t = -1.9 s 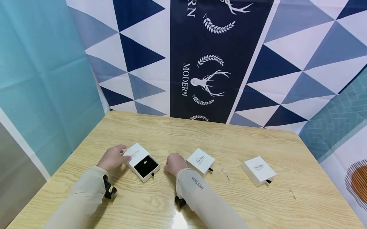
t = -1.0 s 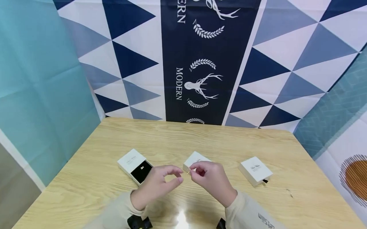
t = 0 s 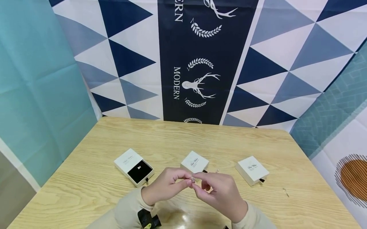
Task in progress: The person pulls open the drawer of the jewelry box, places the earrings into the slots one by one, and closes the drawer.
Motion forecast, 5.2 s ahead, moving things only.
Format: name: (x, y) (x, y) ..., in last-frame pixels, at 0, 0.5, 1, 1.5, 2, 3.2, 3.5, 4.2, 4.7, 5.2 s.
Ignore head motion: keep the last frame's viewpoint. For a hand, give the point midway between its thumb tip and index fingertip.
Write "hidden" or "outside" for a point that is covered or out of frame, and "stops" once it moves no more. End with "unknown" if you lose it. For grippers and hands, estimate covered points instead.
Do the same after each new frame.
small silver stud earring: (193, 182) (195, 184) (196, 185) (194, 181) (154, 159) hidden hidden hidden hidden hidden
left hand: (199, 182) (200, 185) (202, 187) (162, 159) (124, 151) (130, 157) stops
right hand: (199, 181) (200, 183) (202, 185) (198, 181) (160, 160) (149, 169) stops

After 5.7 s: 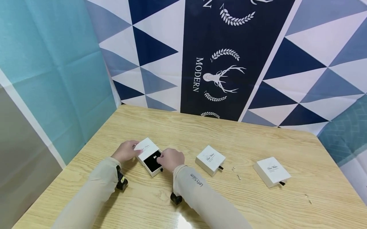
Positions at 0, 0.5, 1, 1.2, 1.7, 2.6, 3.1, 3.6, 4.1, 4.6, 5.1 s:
right hand: (168, 162) (166, 163) (165, 165) (166, 162) (172, 168) (167, 173) (168, 171) (167, 171) (166, 168) (165, 166) (163, 164)

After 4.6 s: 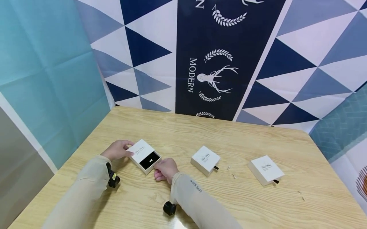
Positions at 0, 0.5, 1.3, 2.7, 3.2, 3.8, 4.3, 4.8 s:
left hand: (139, 150) (140, 150) (140, 149) (139, 151) (139, 150) (154, 142) (196, 155) (203, 156)
right hand: (160, 167) (158, 166) (156, 163) (155, 163) (161, 166) (199, 163) (224, 171) (226, 172)

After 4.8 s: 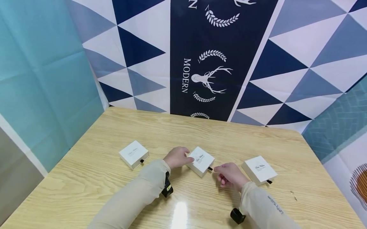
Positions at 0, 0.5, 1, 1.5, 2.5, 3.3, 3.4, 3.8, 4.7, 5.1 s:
white drawer jewelry box: (201, 160) (200, 160) (201, 161) (192, 159) stops
left hand: (197, 157) (198, 158) (198, 159) (191, 161) (191, 156) (191, 156) (191, 155) (191, 156) (188, 162) (187, 161)
right hand: (220, 172) (218, 174) (216, 172) (207, 170) (205, 171) (207, 173) (207, 173) stops

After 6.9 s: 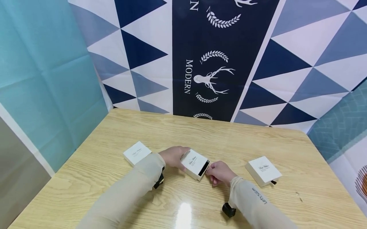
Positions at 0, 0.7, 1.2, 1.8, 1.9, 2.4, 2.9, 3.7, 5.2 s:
right hand: (214, 175) (212, 175) (213, 177) (213, 178) (213, 178) (213, 180) (216, 182) (217, 182) (217, 186)

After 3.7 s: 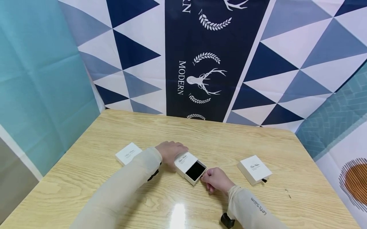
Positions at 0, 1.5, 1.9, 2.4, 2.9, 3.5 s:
left hand: (188, 160) (190, 163) (190, 162) (190, 162) (183, 152) (179, 161)
right hand: (210, 182) (210, 185) (210, 186) (211, 187) (212, 189) (227, 180)

